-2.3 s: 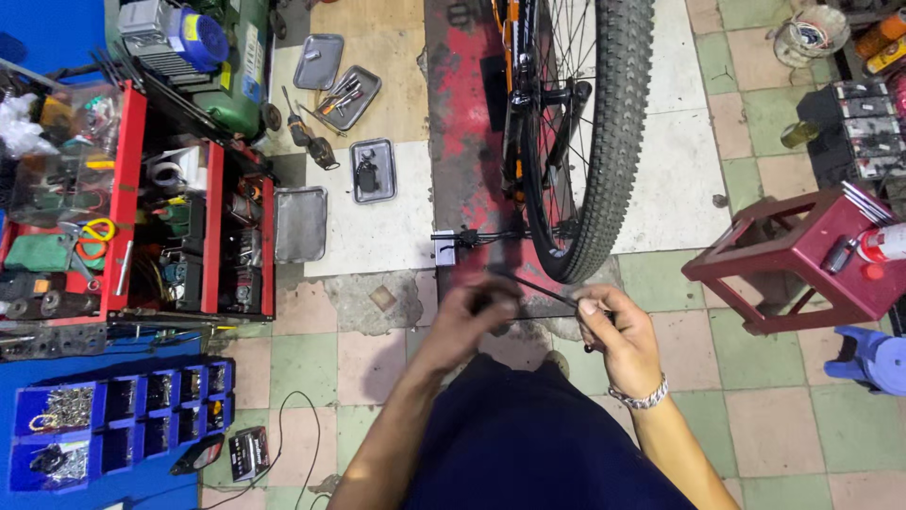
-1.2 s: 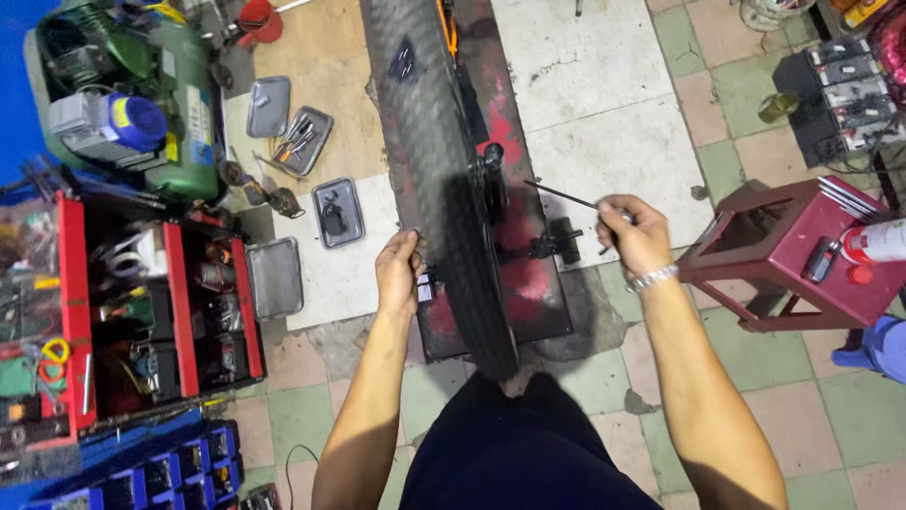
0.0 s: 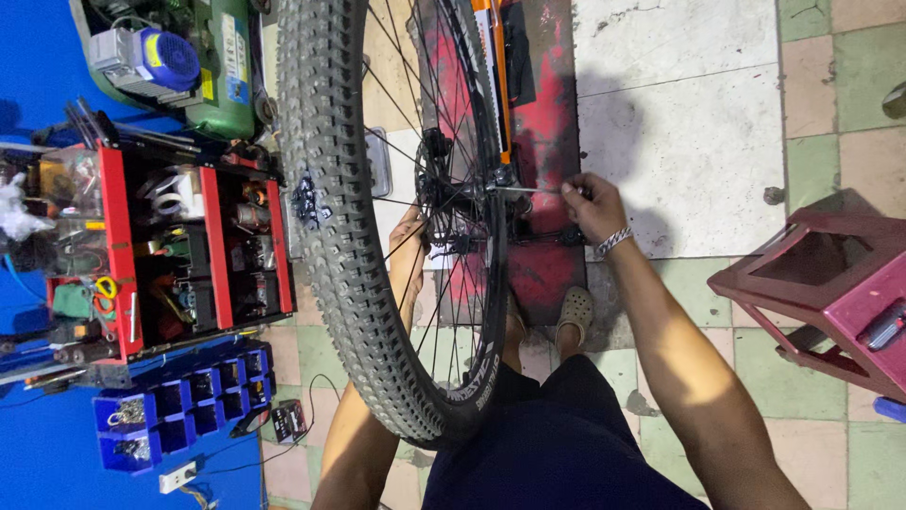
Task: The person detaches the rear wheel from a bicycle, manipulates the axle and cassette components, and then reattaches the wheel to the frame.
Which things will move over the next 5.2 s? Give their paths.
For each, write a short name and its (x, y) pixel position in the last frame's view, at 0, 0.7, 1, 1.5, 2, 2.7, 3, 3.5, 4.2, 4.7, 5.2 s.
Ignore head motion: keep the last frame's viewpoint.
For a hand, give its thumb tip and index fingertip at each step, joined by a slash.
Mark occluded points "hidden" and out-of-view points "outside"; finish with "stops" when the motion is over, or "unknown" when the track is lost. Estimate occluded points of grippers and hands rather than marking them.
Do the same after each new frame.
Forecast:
black quick-release skewer with lever: (545, 190) (499, 177) (512, 176) (512, 167) (523, 166) (537, 165) (532, 164) hidden hidden (535, 171) (539, 170)
left hand: (425, 218)/(423, 193) (422, 211)/(421, 188) (424, 202)/(428, 185) (426, 202)/(429, 192) (437, 178)/(442, 171) (439, 165)/(444, 162) (447, 164)/(451, 167) (439, 167)/(441, 160) (444, 167)/(444, 177) (439, 176)/(441, 174) (441, 176)/(444, 174)
right hand: (557, 178)/(559, 180) (491, 150)/(504, 153) (513, 161)/(510, 164) (508, 153)/(506, 163) (550, 151)/(536, 153) (536, 154)/(536, 160) (536, 152)/(534, 160) (537, 144)/(530, 151) (547, 155)/(535, 159) (529, 164)/(527, 166) (535, 162)/(534, 163)

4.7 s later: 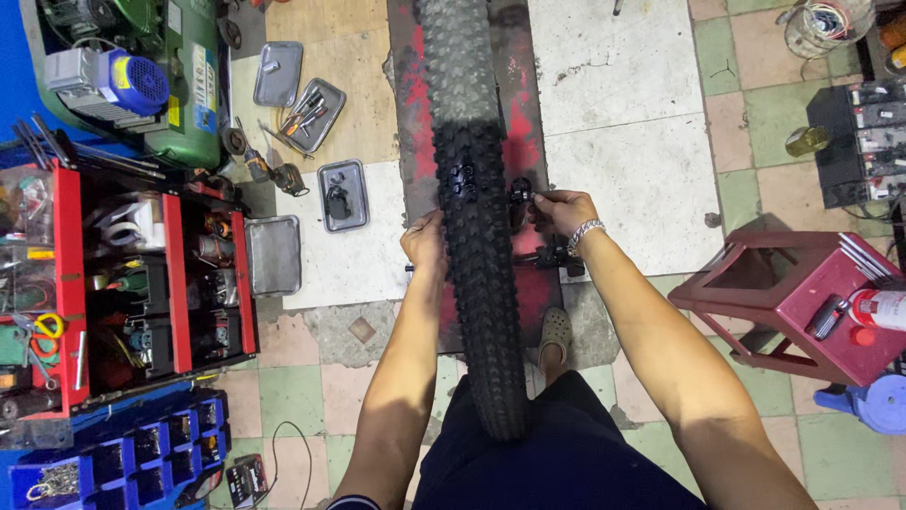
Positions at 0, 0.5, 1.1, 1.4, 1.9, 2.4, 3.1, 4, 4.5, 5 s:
black quick-release skewer with lever: (535, 198) (538, 198) (544, 198) (561, 200) hidden hidden hidden hidden hidden hidden
small black skewer nut: hidden hidden hidden hidden hidden hidden hidden (603, 493) (598, 476) (622, 489)
left hand: (441, 204)/(441, 202) (443, 204)/(445, 203) (446, 205)/(445, 202) (441, 198)/(450, 203) (449, 195)/(451, 202) (437, 210)/(440, 208) (464, 425)/(467, 421) (606, 498)/(623, 467) (574, 447)/(609, 465) (606, 469)/(627, 472)
right hand: (531, 192)/(526, 194) (536, 190)/(532, 191) (543, 193)/(537, 195) (552, 195)/(545, 190) (563, 181)/(549, 182) (549, 176)/(536, 171) (602, 289)/(595, 271) (652, 498)/(647, 472) outside/(665, 505) outside/(661, 509)

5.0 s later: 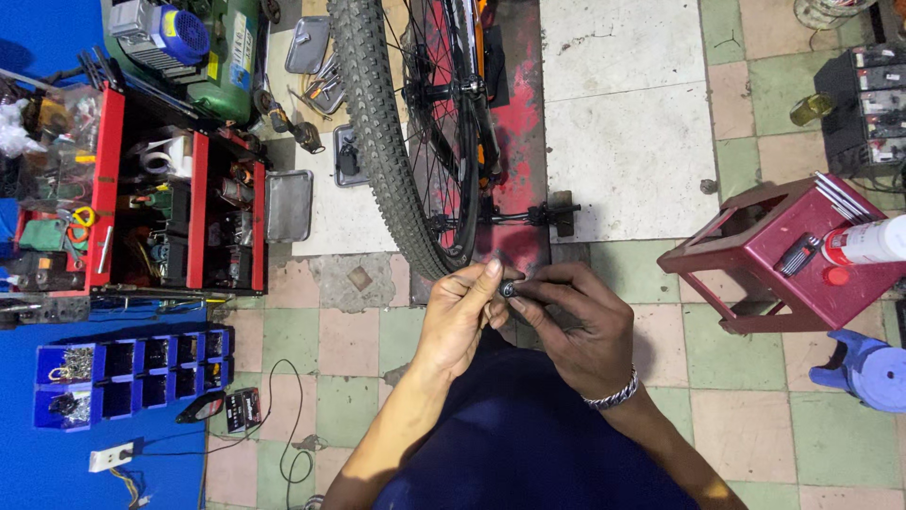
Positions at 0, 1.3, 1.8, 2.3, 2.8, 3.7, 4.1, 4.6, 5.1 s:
black quick-release skewer with lever: hidden hidden (513, 113) (515, 126) (514, 118) (517, 113) (505, 109) (489, 102) (488, 117)
small black skewer nut: (507, 289) hidden (423, 120) (425, 121) (426, 115) (424, 111) (417, 110) hidden hidden
left hand: (491, 264)/(515, 280) (376, 131)/(379, 131) (418, 111)/(417, 114) (420, 111)/(424, 115) (422, 105)/(428, 112) (420, 107)/(422, 116) (416, 109)/(418, 106) (408, 121)/(409, 107) (410, 117)/(408, 107)
right hand: (517, 300)/(524, 281) (517, 72)/(524, 59) (513, 106)/(518, 104) (514, 108)/(520, 114) (508, 101)/(512, 116) (509, 97)/(507, 99) (516, 90)/(510, 82) (500, 82)/(487, 96) (495, 120)/(492, 133)

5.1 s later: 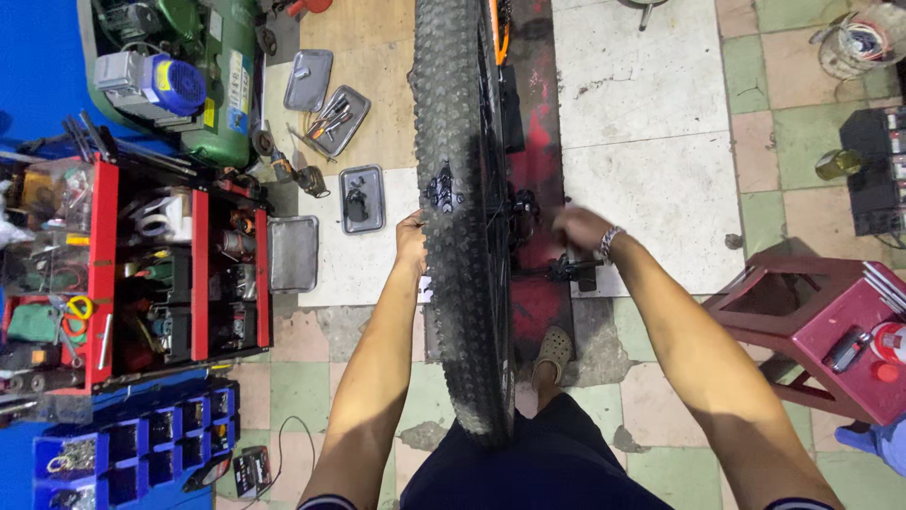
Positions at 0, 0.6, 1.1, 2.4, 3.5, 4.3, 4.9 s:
black quick-release skewer with lever: (532, 213) (533, 205) (528, 210) (527, 210) (530, 219) (542, 195) (541, 207)
left hand: (448, 213)/(446, 202) (447, 213)/(447, 201) (445, 207)/(447, 197) (450, 204)/(450, 194) (440, 217)/(443, 197) (447, 216)/(446, 204) (428, 217)/(431, 214)
right hand: (542, 220)/(535, 226) (551, 231)/(542, 200) (541, 230)/(526, 214) (521, 243)/(523, 220) (529, 218)/(533, 216) (547, 170)/(551, 170) (552, 181)/(545, 187)

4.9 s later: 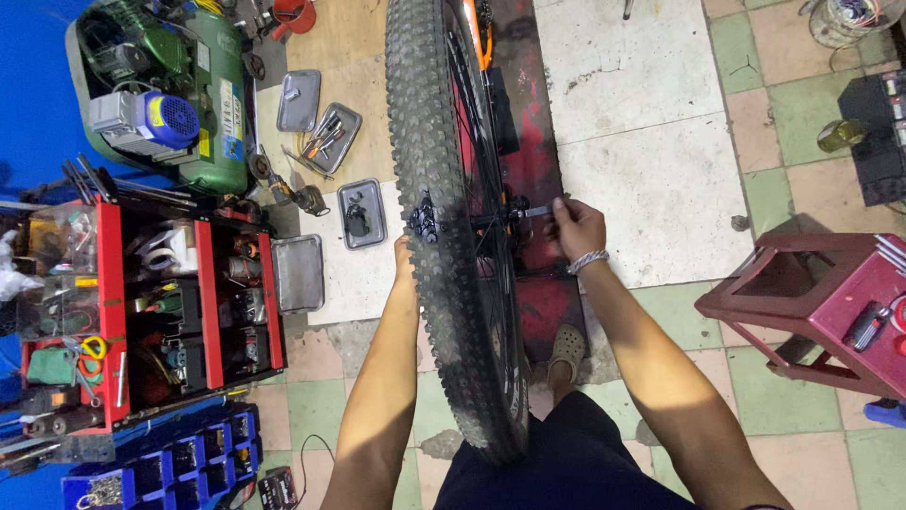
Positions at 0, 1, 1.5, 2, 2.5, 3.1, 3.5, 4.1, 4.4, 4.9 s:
left hand: (426, 230)/(428, 227) (443, 228)/(447, 222) (450, 220)/(454, 213) (450, 221)/(454, 211) (446, 223)/(448, 212) (435, 227)/(434, 215) (447, 226)/(448, 216) (429, 214)/(437, 223) (438, 224)/(445, 228) (444, 226)/(449, 223)
right hand: (546, 184)/(540, 190) (518, 185)/(517, 208) (543, 184)/(514, 192) (524, 187)/(517, 180) (518, 180)/(509, 188) (525, 179)/(532, 189) (527, 182)/(532, 192) (525, 183)/(531, 192) (544, 183)/(535, 195) (558, 188)/(523, 199)

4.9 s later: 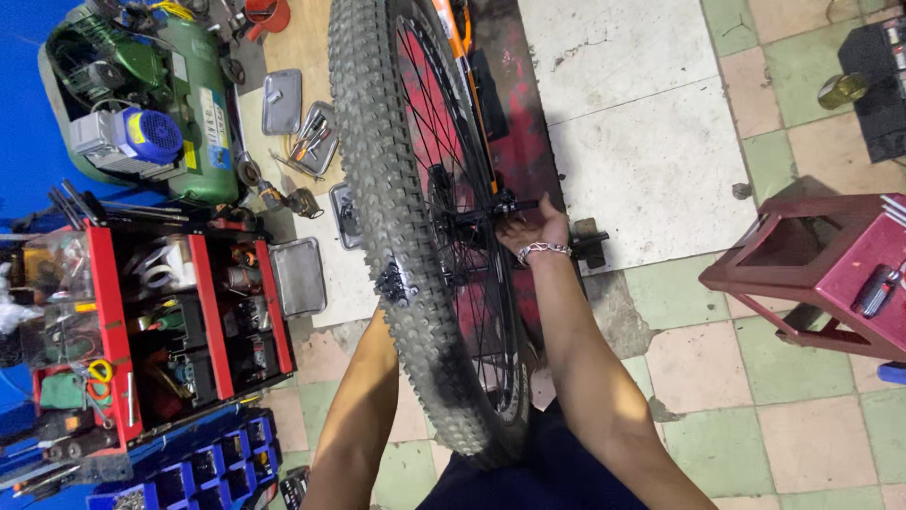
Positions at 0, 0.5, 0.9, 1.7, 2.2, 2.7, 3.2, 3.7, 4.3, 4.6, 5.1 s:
black quick-release skewer with lever: (521, 205) (523, 205) (502, 205) (493, 213) (489, 217) (485, 211) (486, 204) (476, 200) (458, 199) stops
left hand: (432, 225)/(437, 221) (423, 229)/(426, 217) (383, 358)/(381, 358) (521, 235)/(489, 219) (510, 232)/(492, 218) (509, 216)/(489, 221) (511, 226)/(496, 220) (491, 196)/(487, 205) (463, 196)/(465, 202) (457, 200)/(473, 200) (466, 195)/(478, 211)
right hand: (545, 178)/(510, 192) (514, 173)/(497, 192) (488, 164)/(481, 195) (482, 163)/(481, 196) (489, 166)/(481, 201) (504, 213)/(472, 192) (497, 213)/(486, 179) (473, 191)/(469, 175) (478, 205)/(435, 192) (480, 206)/(432, 200) (485, 198)/(436, 202)

